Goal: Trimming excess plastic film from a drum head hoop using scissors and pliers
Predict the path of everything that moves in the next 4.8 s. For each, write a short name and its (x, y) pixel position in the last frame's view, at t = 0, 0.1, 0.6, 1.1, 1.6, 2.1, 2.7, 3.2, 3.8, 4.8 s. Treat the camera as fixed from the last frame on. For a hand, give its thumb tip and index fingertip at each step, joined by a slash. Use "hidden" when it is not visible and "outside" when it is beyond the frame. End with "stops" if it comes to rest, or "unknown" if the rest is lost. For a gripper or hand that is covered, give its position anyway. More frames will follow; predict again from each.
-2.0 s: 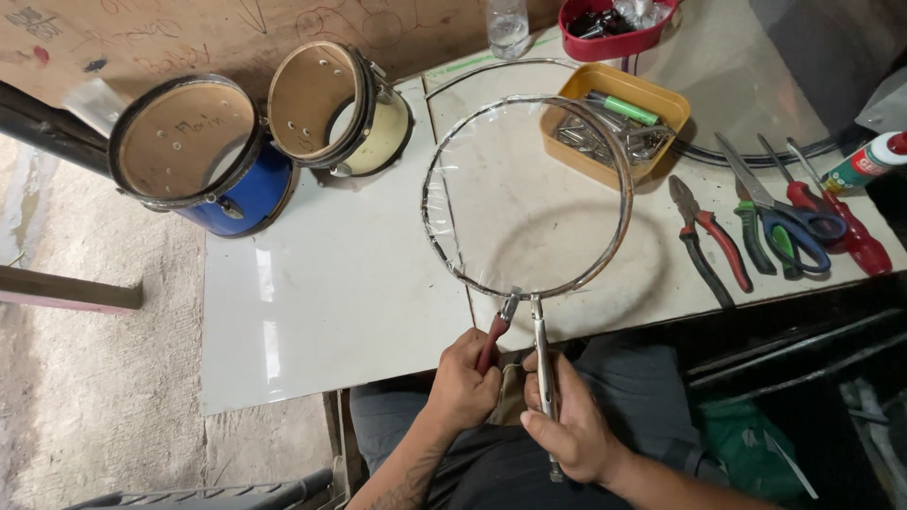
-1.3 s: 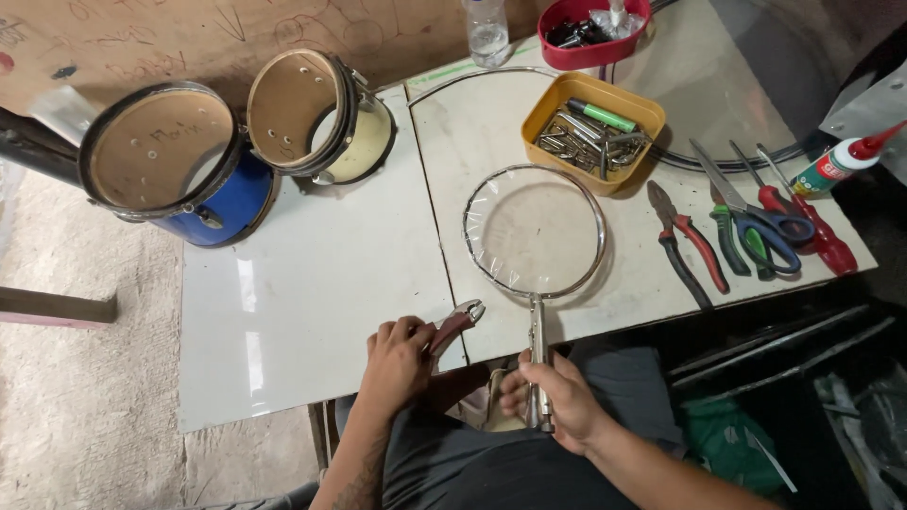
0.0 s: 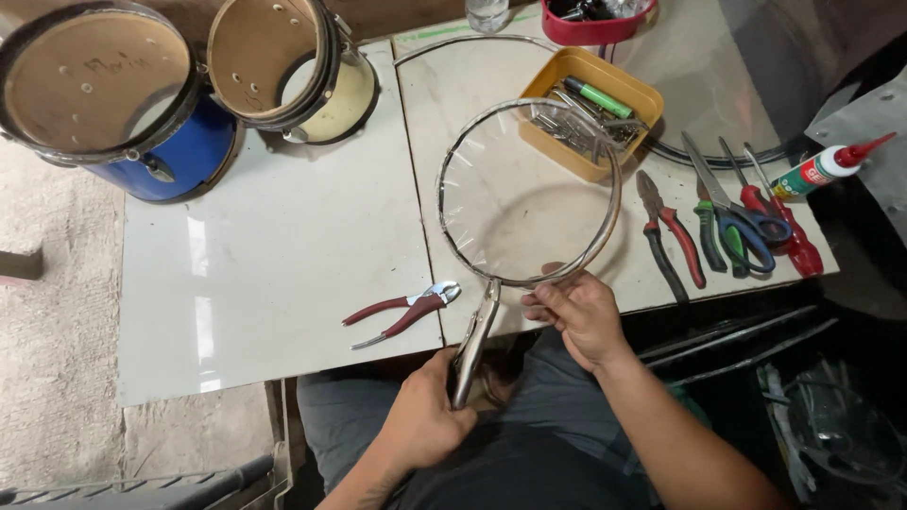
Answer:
small metal drum hoop with clear plastic film: (530, 191) (534, 187) (548, 185) (540, 192) (537, 203) (522, 216) (484, 224) (473, 230) (465, 241) (457, 227)
silver locking pliers: (476, 340) (479, 339) (483, 346) (483, 349) (478, 355) (421, 334) (364, 305) stops
left hand: (460, 413)/(470, 357) (463, 411)/(471, 364) (460, 413)/(479, 354) (462, 417)/(482, 361) (459, 423)/(478, 377) (418, 393)/(403, 330) (478, 317)/(474, 300) (486, 316)/(486, 312) (489, 325)/(483, 321) (469, 302)/(461, 305)
right hand: (541, 290)/(544, 274) (547, 285)/(545, 270) (567, 288)/(561, 276) (569, 287)/(561, 281) (568, 293)/(562, 287) (554, 276)/(545, 285) (526, 290)/(518, 292) (529, 295)/(519, 299) (519, 297)/(515, 306) (500, 297)/(488, 298)

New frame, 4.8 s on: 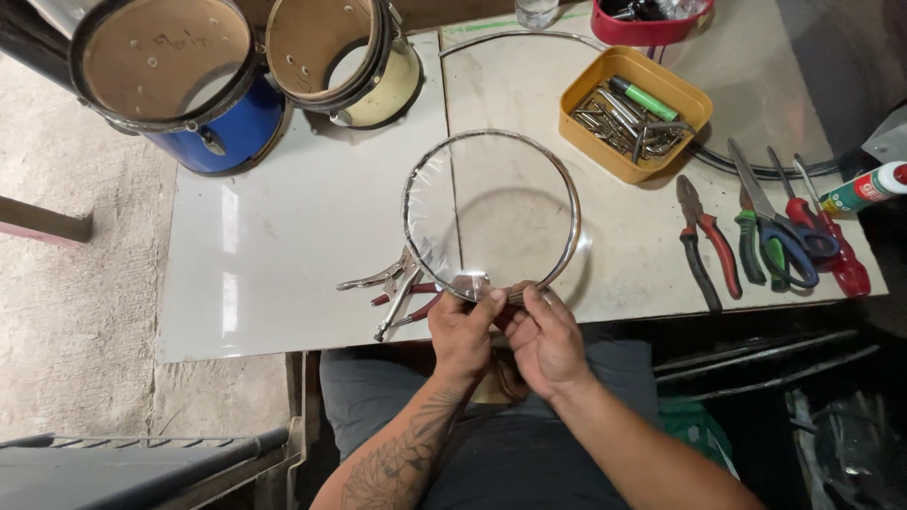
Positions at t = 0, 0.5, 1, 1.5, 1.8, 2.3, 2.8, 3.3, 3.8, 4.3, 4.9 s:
small metal drum hoop with clear plastic film: (492, 215) (501, 242) (529, 249) (545, 243) (542, 239) (540, 234) (541, 234) (538, 234) stops
silver locking pliers: (394, 285) (394, 285) (394, 285) (405, 275) (399, 265) (511, 344) (513, 340) (513, 339) (513, 339) (511, 343) (513, 349)
left hand: (497, 289)/(489, 292) (505, 293)/(500, 297) (524, 302)/(518, 317) (408, 335)/(381, 270) (404, 329)/(391, 274) (520, 387)/(524, 361) (513, 385)/(530, 341) (517, 386)/(528, 359) (512, 384)/(521, 369) stops
right hand: (528, 288)/(516, 288) (518, 300)/(521, 298) (532, 303)/(534, 311) (544, 299)/(552, 307) (538, 296)/(547, 303) (536, 291)/(541, 299) (533, 293)/(540, 297) (533, 292)/(537, 302) (530, 293)/(538, 304) (533, 297)/(535, 308) (526, 397)/(522, 370)

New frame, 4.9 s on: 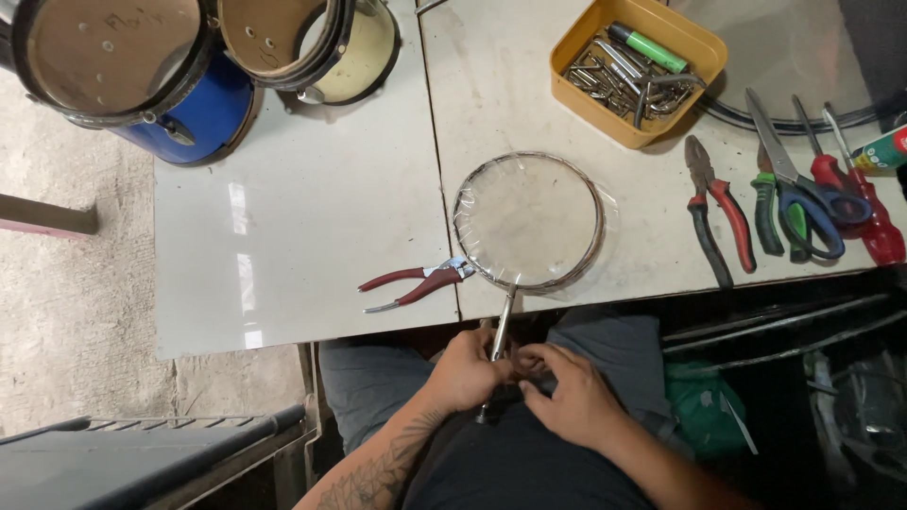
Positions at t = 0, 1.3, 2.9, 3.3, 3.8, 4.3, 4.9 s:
small metal drum hoop with clear plastic film: (529, 221) (532, 218) (595, 143) (599, 149) (602, 158) (598, 164) (599, 167)
dark red-handled slip-joint pliers: (427, 280) (427, 280) (483, 313) (485, 319) (498, 310) (506, 307) (513, 311)
silver locking pliers: (500, 344) (508, 343) (574, 360) (572, 369) (565, 359) (562, 356) (558, 353)
left hand: (508, 367)/(513, 365) (520, 332)/(505, 355) (475, 342)/(495, 333) (472, 347)/(498, 339) (484, 346)/(518, 318) (491, 349)/(514, 329) (497, 353)/(515, 342)
right hand: (523, 384)/(519, 356) (489, 400)/(478, 402) (565, 421)/(558, 409) (535, 441)/(550, 437) (524, 430)/(531, 451) (527, 435)/(522, 446) (509, 466)/(510, 451)

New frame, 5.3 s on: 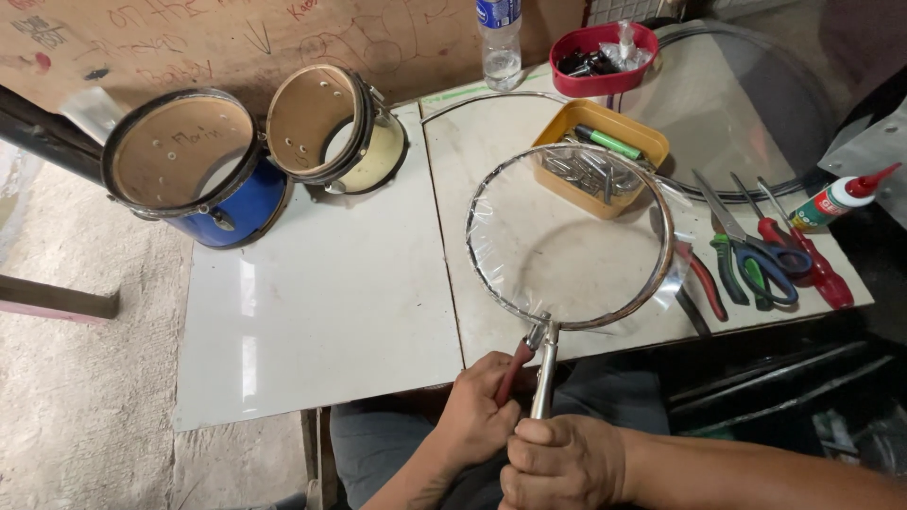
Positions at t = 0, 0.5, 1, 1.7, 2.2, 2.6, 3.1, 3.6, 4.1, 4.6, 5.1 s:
small metal drum hoop with clear plastic film: (570, 235) (568, 243) (564, 252) (564, 255) (560, 257) (560, 256) (561, 261) (554, 280) (538, 286) (529, 293) (526, 290)
dark red-handled slip-joint pliers: (520, 360) (489, 362) (483, 363) (487, 364) (495, 365) (501, 370) (502, 372) (499, 373) (430, 344) (423, 351) (423, 351)
silver locking pliers: (544, 385) (550, 392) (550, 397) (546, 395) (541, 394) (539, 392) (540, 393) (533, 392) (512, 381) (498, 398) (475, 399)
left hand: (504, 404)/(535, 359) (476, 412)/(508, 371) (464, 418)/(470, 416) (469, 421)/(475, 422) (474, 421)/(474, 420) (477, 430)/(507, 412) (479, 431)/(491, 428) (476, 431)/(486, 429) (437, 377)/(431, 363) (494, 457)/(512, 431) (470, 430)/(481, 430)
right hand: (499, 499)/(512, 482) (516, 503)/(521, 488) (514, 509)/(527, 492) (515, 495)/(526, 500) (512, 493)/(518, 502) (510, 491)/(514, 498) (511, 489)/(514, 494) (504, 469)/(506, 478) (480, 448)/(482, 451) (469, 465)/(448, 480) (548, 365)/(556, 334)

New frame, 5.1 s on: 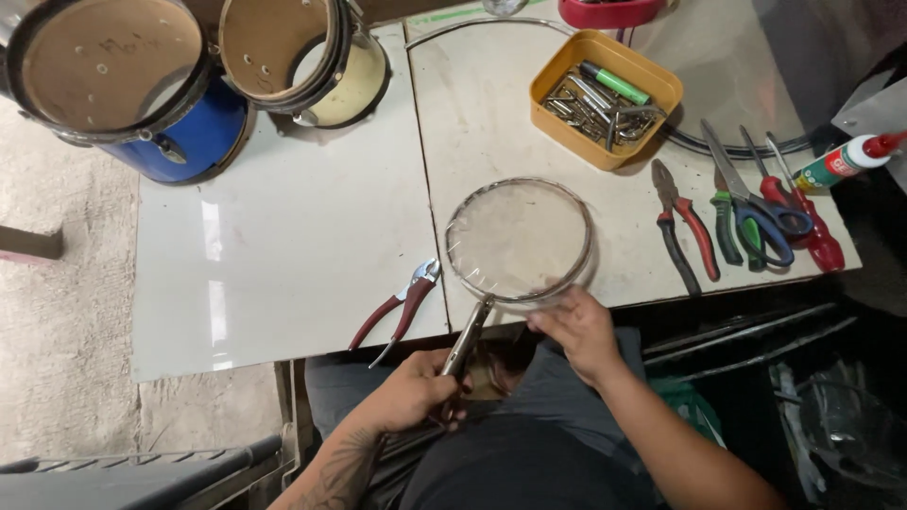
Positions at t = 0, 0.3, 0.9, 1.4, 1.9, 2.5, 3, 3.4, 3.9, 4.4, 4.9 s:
small metal drum hoop with clear plastic film: (519, 241) (518, 240) (514, 248) (516, 254) (515, 253) (514, 247) (513, 252) (513, 256) (512, 259) (509, 259) (513, 266)
silver locking pliers: (462, 353) (457, 350) (464, 358) (464, 362) (458, 358) (390, 303) (354, 280) stops
left hand: (456, 384)/(467, 383) (448, 382)/(463, 381) (460, 400)/(475, 386) (458, 399)/(471, 386) (450, 401)/(469, 379) (389, 355)/(371, 303) (471, 324)/(460, 325) (498, 329)/(497, 341) (492, 331)/(490, 346) (504, 320)/(508, 345) (500, 330)/(503, 346)
right hand: (536, 318)/(546, 287) (541, 314)/(544, 277) (523, 317)/(535, 327) (527, 322)/(540, 346) (554, 311)/(541, 329) (539, 320)/(531, 324) (527, 323)/(522, 332) (518, 325)/(513, 340) (517, 323)/(515, 341) (524, 323)/(517, 340) (526, 344)/(532, 331)

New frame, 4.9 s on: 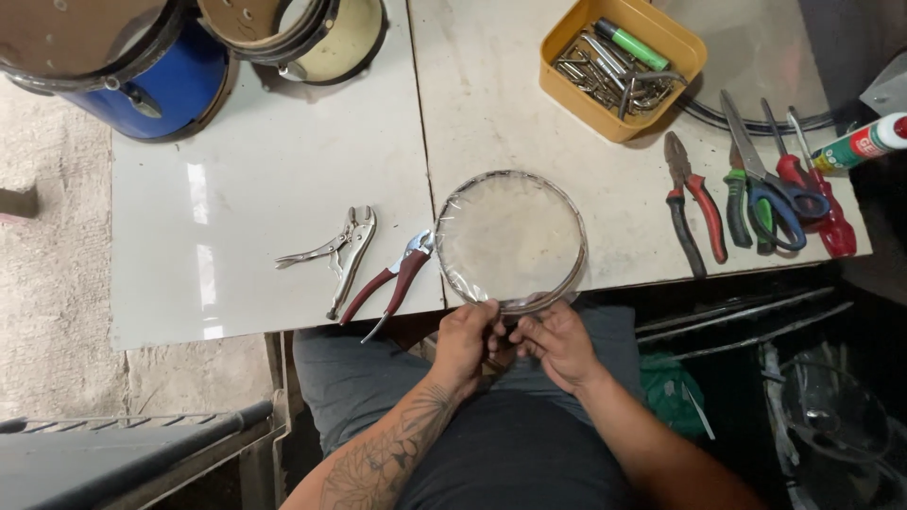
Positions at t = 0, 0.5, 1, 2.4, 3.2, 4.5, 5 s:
left hand: (495, 308)/(497, 324) (487, 304)/(486, 308) (491, 311)/(488, 328) (470, 325)/(478, 317) (490, 320)/(491, 312) (496, 311)/(485, 317) (356, 319)/(315, 243)
right hand: (521, 323)/(527, 309) (527, 318)/(533, 303) (510, 318)/(519, 306) (509, 316)/(523, 310) (504, 320)/(513, 325) (505, 310)/(512, 308) (514, 307)/(518, 308)

